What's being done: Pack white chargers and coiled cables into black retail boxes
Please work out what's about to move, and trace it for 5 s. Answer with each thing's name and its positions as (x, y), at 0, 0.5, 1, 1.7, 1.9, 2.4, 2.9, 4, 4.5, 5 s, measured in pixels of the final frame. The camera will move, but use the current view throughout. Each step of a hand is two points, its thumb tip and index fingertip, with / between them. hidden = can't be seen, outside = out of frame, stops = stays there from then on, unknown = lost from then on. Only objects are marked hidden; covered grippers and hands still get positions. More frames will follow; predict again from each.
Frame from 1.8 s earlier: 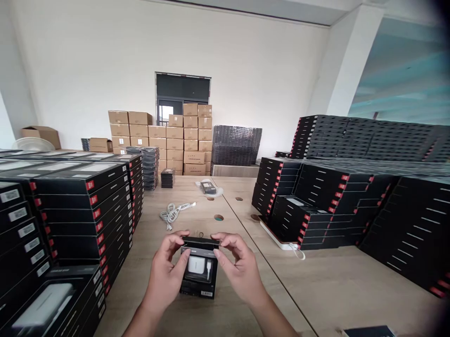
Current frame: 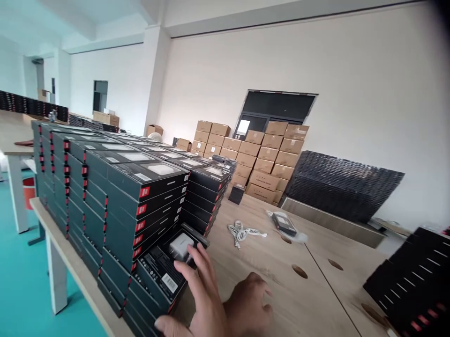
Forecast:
black retail box: (169, 264) (166, 263) (176, 252) stops
black retail box: outside outside outside outside (294, 307) (282, 298) (273, 307) (249, 290) (223, 286) (223, 286)
clear tray with white charger: hidden hidden hidden hidden (290, 296) (280, 287) hidden (322, 314) outside outside
left hand: (270, 311)/(278, 296) (273, 317)/(281, 303) (276, 330)/(285, 323) (291, 315)/(287, 313) (270, 280)/(272, 284) (278, 280)/(257, 254) (271, 330)/(299, 301) (259, 305)/(268, 275) outside (294, 333)/(290, 296)
right hand: (162, 317)/(176, 264) (167, 306)/(169, 264) (250, 315)/(258, 272) outside outside/(296, 308) (282, 331)/(286, 300) (303, 331)/(294, 302) (351, 321)/(345, 329) (308, 296)/(299, 298) (242, 228)/(244, 226)

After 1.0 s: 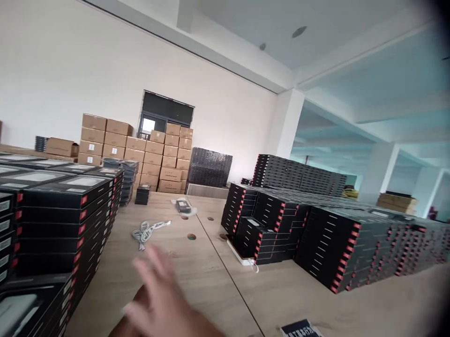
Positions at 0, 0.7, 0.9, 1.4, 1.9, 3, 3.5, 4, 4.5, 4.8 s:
black retail box: (256, 226) (237, 228) (169, 264) (160, 264) (152, 278) (140, 278) (112, 296) stops
clear tray with white charger: hidden hidden (166, 258) (157, 257) hidden (185, 254) (175, 296) (175, 300) stops
coiled white cable: (144, 233) (144, 233) (144, 233) (144, 233) (144, 233) (144, 233) (144, 233) (141, 230) (155, 261) (161, 288)
left hand: (162, 291)/(167, 280) (171, 270)/(172, 270) (155, 255)/(160, 257) (158, 252)/(145, 241) (155, 296)/(173, 257) (149, 284)/(156, 252) (172, 305)/(183, 279) (173, 281)/(174, 256) (160, 253)/(162, 249) (171, 270)/(175, 283)
right hand: (128, 304)/(135, 259) (236, 235)/(233, 227) (174, 292)/(169, 264) (162, 289)/(165, 263) (173, 276)/(170, 260) (200, 246)/(199, 252) (182, 248)/(179, 253) (140, 222)/(143, 220) (159, 277)/(155, 265) (173, 262)/(166, 266)

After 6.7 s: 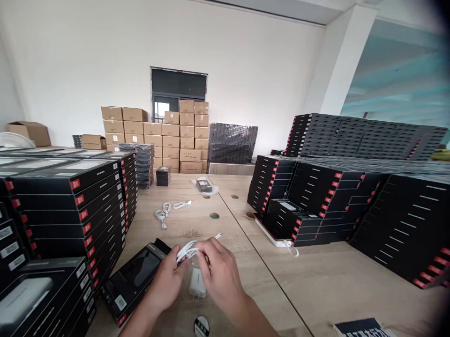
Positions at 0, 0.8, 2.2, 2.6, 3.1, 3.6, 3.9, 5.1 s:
clear tray with white charger: (199, 296) (199, 296) (196, 245) (188, 244) (188, 246) (189, 247) (185, 246) (182, 256)
coiled white cable: (188, 251) (192, 248) (216, 253) (200, 255) (197, 257) (195, 261) (192, 261) (188, 271)
left hand: (193, 256)/(190, 254) (197, 256)/(195, 260) (200, 258)/(188, 243) (196, 260)/(189, 246) (192, 253)/(186, 247) (192, 253)/(189, 248) (192, 253)/(186, 248) (183, 249)/(177, 229)
right hand: (199, 250)/(194, 254) (198, 244)/(207, 229) (225, 229)/(218, 226) (204, 238)/(202, 230) (205, 245)/(200, 237) (201, 250)/(197, 242) (194, 252)/(189, 245) (199, 246)/(196, 233)

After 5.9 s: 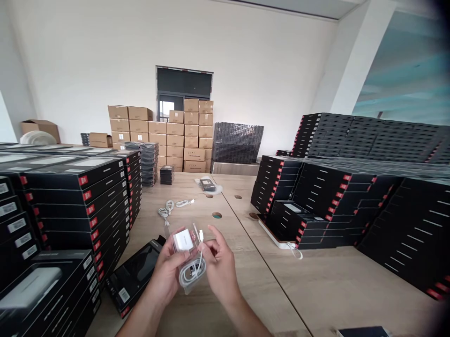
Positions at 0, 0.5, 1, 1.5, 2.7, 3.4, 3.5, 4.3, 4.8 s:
clear tray with white charger: (188, 255) (188, 258) (185, 263) (182, 257) (185, 256) (181, 259) (181, 257) (176, 259) (177, 260)
coiled white cable: (192, 270) (191, 275) (187, 281) (185, 274) (187, 273) (183, 277) (184, 274) (179, 277) (181, 277)
left hand: (190, 249)/(184, 228) (195, 256)/(190, 232) (188, 257)/(185, 236) (187, 252)/(181, 232) (188, 252)/(183, 231) (184, 255)/(182, 234) (184, 255)/(182, 233) (177, 255)/(177, 233) (177, 257)/(177, 230)
right hand: (202, 242)/(205, 224) (198, 246)/(194, 235) (197, 252)/(189, 241) (198, 254)/(188, 235) (194, 246)/(190, 234) (195, 250)/(187, 239) (196, 249)/(188, 238) (192, 264)/(184, 237) (194, 256)/(183, 238)

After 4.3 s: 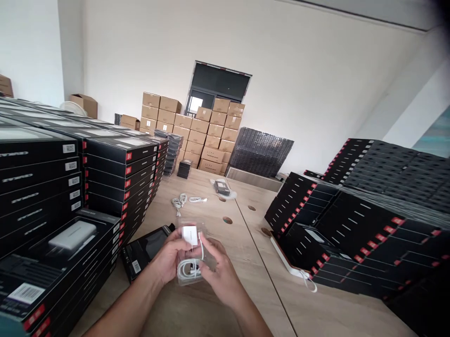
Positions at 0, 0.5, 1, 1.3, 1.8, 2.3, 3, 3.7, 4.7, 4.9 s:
black retail box: (147, 252) (147, 252) (147, 252) (147, 252) (147, 252) (147, 252) (163, 261) (176, 269) (206, 258) (220, 267)
clear tray with white charger: (190, 252) (190, 253) (192, 253) (196, 257) (184, 244) (193, 257) (217, 255) (223, 240) (229, 244) (230, 247)
coiled white cable: (190, 269) (191, 270) (195, 270) (197, 274) (188, 262) (192, 276) (207, 260) (211, 239) (218, 253) (234, 258)
left hand: (193, 248)/(194, 227) (192, 250)/(194, 224) (193, 250)/(194, 224) (195, 254)/(197, 227) (183, 242)/(187, 217) (190, 256)/(199, 228) unknown
right hand: (203, 261)/(200, 233) (206, 254)/(199, 234) (208, 252)/(201, 233) (206, 254)/(202, 233) (209, 249)/(203, 235) (221, 243)/(211, 231) (236, 240)/(233, 238) (247, 241)/(243, 234) (232, 251)/(226, 238) (246, 236)/(235, 228)

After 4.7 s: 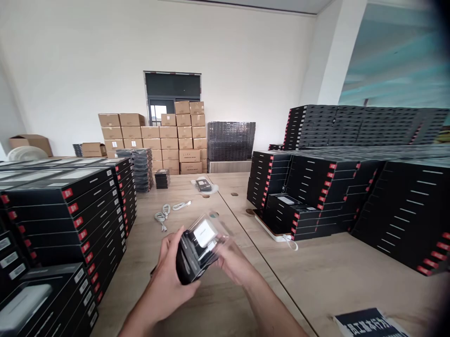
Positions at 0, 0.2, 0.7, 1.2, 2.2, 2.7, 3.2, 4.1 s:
black retail box: (186, 262) (197, 266) (183, 260) (185, 265) (183, 285) (177, 280) outside outside
clear tray with white charger: (204, 240) (202, 243) (185, 263) (186, 264) (185, 270) (181, 261) (8, 292) hidden
coiled white cable: (196, 253) (209, 251) (193, 263) (196, 265) (196, 272) (192, 264) (35, 285) hidden
left hand: (193, 279)/(184, 229) (205, 281)/(177, 227) (182, 251)/(174, 241) (173, 248)/(174, 239) (176, 246)/(177, 238) (165, 235)/(169, 229) (169, 235)/(169, 240) (190, 274)/(192, 262)
right hand: (208, 245)/(203, 235) (216, 226)/(207, 222) (203, 244)/(202, 245) (200, 248)/(195, 245) (201, 244)/(195, 239) (196, 240)/(192, 236) (62, 259)/(83, 227) (208, 231)/(207, 209)

